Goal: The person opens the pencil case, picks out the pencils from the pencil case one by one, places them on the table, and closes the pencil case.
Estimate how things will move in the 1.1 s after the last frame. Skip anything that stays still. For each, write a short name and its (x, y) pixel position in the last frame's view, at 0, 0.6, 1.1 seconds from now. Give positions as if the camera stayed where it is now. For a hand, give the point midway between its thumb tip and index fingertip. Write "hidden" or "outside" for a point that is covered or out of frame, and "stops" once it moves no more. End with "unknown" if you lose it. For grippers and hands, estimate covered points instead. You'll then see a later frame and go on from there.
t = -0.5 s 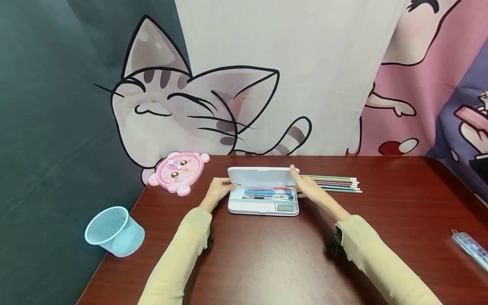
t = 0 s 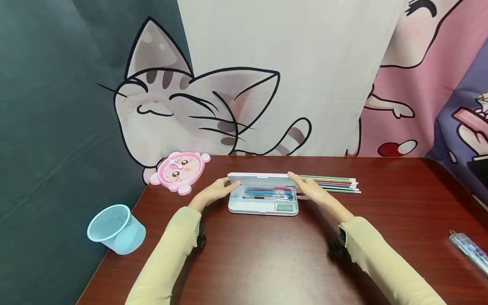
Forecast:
left hand: (237, 180) (235, 187) (235, 197)
right hand: (290, 178) (292, 189) (290, 198)

